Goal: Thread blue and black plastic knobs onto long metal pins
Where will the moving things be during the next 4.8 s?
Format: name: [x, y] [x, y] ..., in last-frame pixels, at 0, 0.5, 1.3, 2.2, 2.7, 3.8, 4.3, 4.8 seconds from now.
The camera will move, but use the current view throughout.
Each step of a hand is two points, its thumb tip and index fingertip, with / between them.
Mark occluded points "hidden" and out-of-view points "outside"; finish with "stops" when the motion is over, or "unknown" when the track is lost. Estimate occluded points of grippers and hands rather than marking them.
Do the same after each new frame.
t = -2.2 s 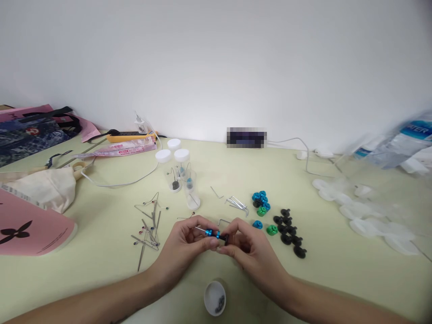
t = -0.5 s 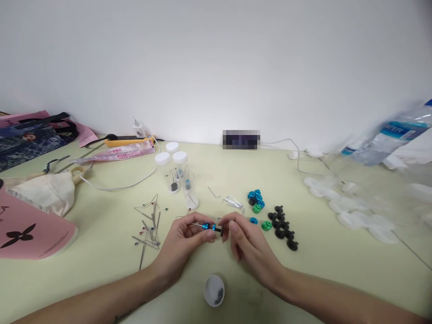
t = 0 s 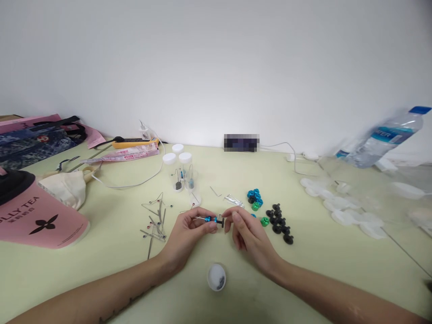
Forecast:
metal pin assembly with blue and black knobs: [212, 220] [215, 223] [220, 236] [232, 227] [228, 234] [226, 230] stops
left hand: [217, 223]/[216, 219] [222, 229]/[219, 223] [227, 243]/[226, 237] [228, 238]/[227, 226] [230, 236]/[233, 232] [226, 231]/[229, 229] stops
right hand: [234, 213]/[224, 219] [231, 213]/[223, 230] [229, 238]/[231, 247] [240, 225]/[239, 234] [234, 232]/[235, 242] [247, 221]/[235, 231] [246, 223]/[234, 227] [241, 225]/[236, 226]

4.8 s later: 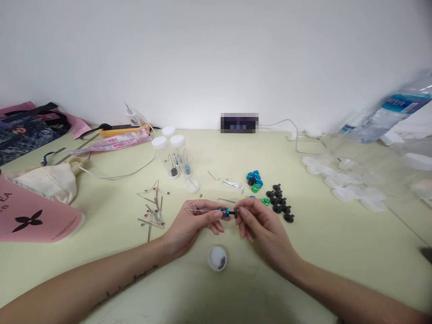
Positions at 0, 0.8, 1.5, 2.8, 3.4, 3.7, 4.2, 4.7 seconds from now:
left hand: [223, 214]/[226, 210] [223, 214]/[228, 211] [224, 214]/[228, 211] [225, 216]/[228, 218] [220, 209]/[226, 213] [221, 210]/[221, 214] [223, 215]/[221, 218] [223, 214]/[221, 218]
right hand: [241, 208]/[235, 210] [240, 211]/[233, 209] [245, 206]/[233, 211] [235, 216]/[236, 229] [235, 220]/[235, 214] [234, 220]/[235, 212] [236, 216]/[239, 229] [234, 219]/[237, 224]

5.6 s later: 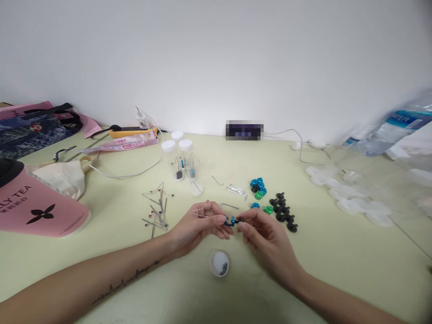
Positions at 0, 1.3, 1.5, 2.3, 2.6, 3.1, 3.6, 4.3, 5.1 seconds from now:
right hand: [239, 222]/[238, 223] [238, 225]/[239, 223] [240, 221]/[240, 230] [237, 225]/[239, 226] [241, 222]/[242, 234] [235, 228]/[239, 227] [237, 225]/[239, 228] [242, 221]/[236, 218] [240, 221]/[240, 222]

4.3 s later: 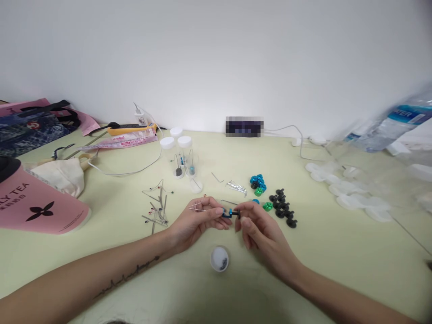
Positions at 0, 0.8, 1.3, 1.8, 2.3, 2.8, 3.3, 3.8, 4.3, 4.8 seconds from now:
left hand: [223, 211]/[223, 215] [226, 214]/[225, 216] [228, 219]/[226, 219] [226, 213]/[224, 215] stops
right hand: [242, 218]/[236, 214] [239, 217]/[239, 219] [241, 215]/[246, 233] [250, 209]/[240, 218] [252, 208]/[238, 214] [249, 209]/[237, 221] [252, 207]/[237, 209] [252, 207]/[237, 215] [253, 206]/[238, 211] [254, 209]/[239, 210]

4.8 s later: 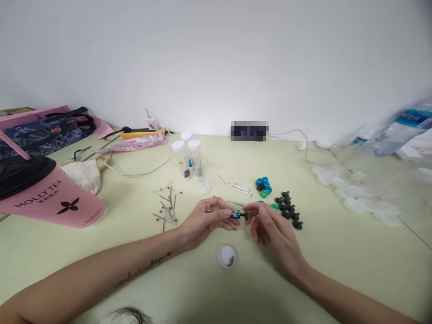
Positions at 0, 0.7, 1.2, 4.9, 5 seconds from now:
left hand: [232, 212]/[231, 214] [233, 210]/[234, 212] [233, 209]/[239, 207] [231, 205]/[236, 206] [231, 205]/[236, 206]

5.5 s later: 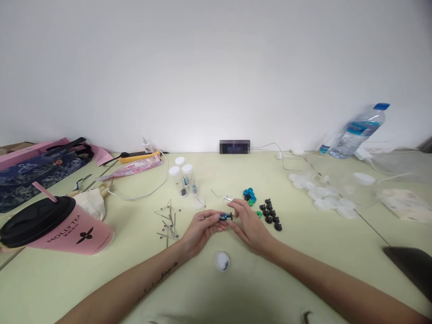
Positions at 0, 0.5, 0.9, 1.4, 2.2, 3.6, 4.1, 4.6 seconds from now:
right hand: [232, 221]/[227, 205] [234, 224]/[228, 217] [236, 223]/[224, 216] [236, 226]/[226, 216] [235, 225]/[231, 220] [237, 225]/[231, 219] [240, 222]/[230, 221] [240, 222]/[231, 222]

